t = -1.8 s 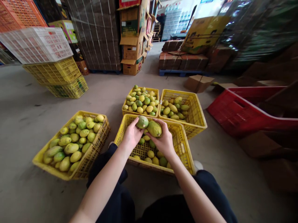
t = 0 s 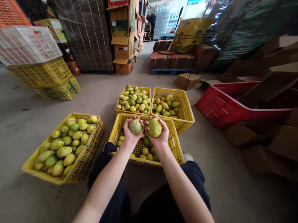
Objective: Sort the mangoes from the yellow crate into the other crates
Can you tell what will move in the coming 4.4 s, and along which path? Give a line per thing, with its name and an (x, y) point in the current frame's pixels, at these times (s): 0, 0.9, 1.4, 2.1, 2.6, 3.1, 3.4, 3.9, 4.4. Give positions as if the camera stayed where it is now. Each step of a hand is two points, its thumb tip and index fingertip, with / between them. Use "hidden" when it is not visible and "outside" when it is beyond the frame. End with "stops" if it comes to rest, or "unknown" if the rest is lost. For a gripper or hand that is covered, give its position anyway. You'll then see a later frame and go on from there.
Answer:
pale green mottled mango: (136, 126) (133, 124) (127, 124) (125, 122) (127, 123) (128, 122) (129, 121) (130, 120) (132, 120)
yellow-green bumpy mango: (155, 128) (151, 127) (148, 128) (144, 128) (144, 128) (144, 127) (145, 126) (144, 126) (148, 125)
left hand: (133, 119)/(134, 117) (127, 118)/(131, 113) (121, 118)/(125, 112) (119, 119)/(122, 115) (119, 120)/(122, 118) (125, 123)/(124, 120) (127, 123)/(127, 115) (126, 122)/(132, 114) (124, 118)/(139, 118)
right hand: (158, 119)/(155, 117) (155, 118)/(152, 116) (153, 120)/(147, 118) (147, 124)/(144, 120) (146, 124)/(147, 122) (147, 123)/(147, 122) (147, 123)/(146, 121) (147, 123)/(145, 121) (150, 120)/(146, 119)

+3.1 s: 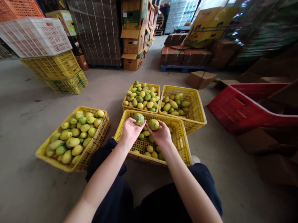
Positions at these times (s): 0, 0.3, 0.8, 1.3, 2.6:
pale green mottled mango: (138, 119) (139, 118) (140, 117) (142, 117) (149, 128)
yellow-green bumpy mango: (154, 125) (154, 124) (154, 124) (158, 123) (171, 132)
left hand: (135, 120)/(134, 116) (137, 119)/(137, 112) (136, 118)/(142, 111) (134, 114)/(150, 115) (149, 118)/(152, 117)
right hand: (157, 121)/(157, 120) (157, 121)/(156, 119) (157, 121)/(155, 119) (161, 118)/(157, 117) (176, 125)/(170, 119)

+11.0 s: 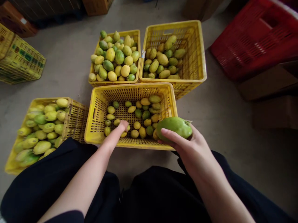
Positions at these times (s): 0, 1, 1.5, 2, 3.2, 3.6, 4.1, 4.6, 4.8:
large green mango: (174, 129) (130, 150) (129, 146) (131, 131) (92, 135) (85, 164) (105, 125) (99, 123) (97, 122)
yellow mango with green patch: hidden (83, 142) (87, 151) (98, 142) (127, 147) (127, 161) (126, 153) (135, 148) (135, 145)
left hand: (134, 130)/(130, 126) (73, 121)/(81, 129) (81, 128)/(94, 141) (94, 127)/(102, 113) (86, 117)/(91, 122) (83, 140)/(97, 158) (95, 118)/(107, 113) (91, 117)/(104, 112) (88, 115)/(99, 112)
right hand: (161, 127)/(167, 121) (136, 130)/(121, 134) (129, 123)/(121, 132) (138, 112)/(128, 114) (132, 133)/(120, 131) (131, 135)/(119, 153) (134, 135)/(117, 141) (137, 130)/(127, 138) (137, 128)/(129, 136)

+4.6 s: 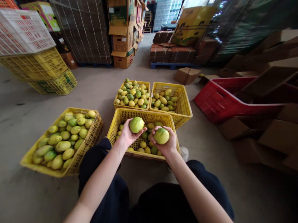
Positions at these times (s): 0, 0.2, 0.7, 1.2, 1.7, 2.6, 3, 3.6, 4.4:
large green mango: (136, 125) (135, 123) (133, 123) (132, 124) stops
yellow mango with green patch: (162, 136) (161, 135) (155, 133) (149, 131) stops
left hand: (134, 120)/(141, 119) (132, 118)/(138, 118) (128, 119)/(134, 118) (128, 121)/(136, 120) (128, 121)/(137, 121) stops
right hand: (162, 127)/(158, 130) (162, 127)/(158, 129) (156, 126)/(152, 127) (151, 126)/(146, 124) (151, 125)/(145, 125) (152, 123)/(147, 128) (151, 124)/(146, 129) (153, 125)/(149, 127) (152, 125)/(148, 129)

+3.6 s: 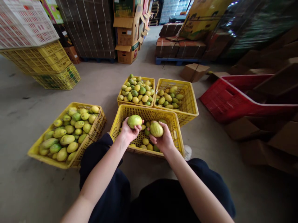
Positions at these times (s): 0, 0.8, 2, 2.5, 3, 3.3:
large green mango: (135, 121) (134, 121) (138, 126) (133, 138) (153, 130) (149, 130)
yellow mango with green patch: (156, 129) (156, 129) (157, 121) (142, 124) (134, 122) (135, 127)
left hand: (131, 118)/(140, 117) (130, 118)/(140, 117) (136, 116)/(143, 112) (136, 119)/(144, 114) (129, 114)/(137, 112) (134, 118)/(140, 116)
right hand: (159, 122)/(154, 124) (157, 122)/(153, 127) (158, 120)/(159, 112) (130, 141)/(131, 130) (148, 131)/(155, 123) (140, 134)/(148, 123)

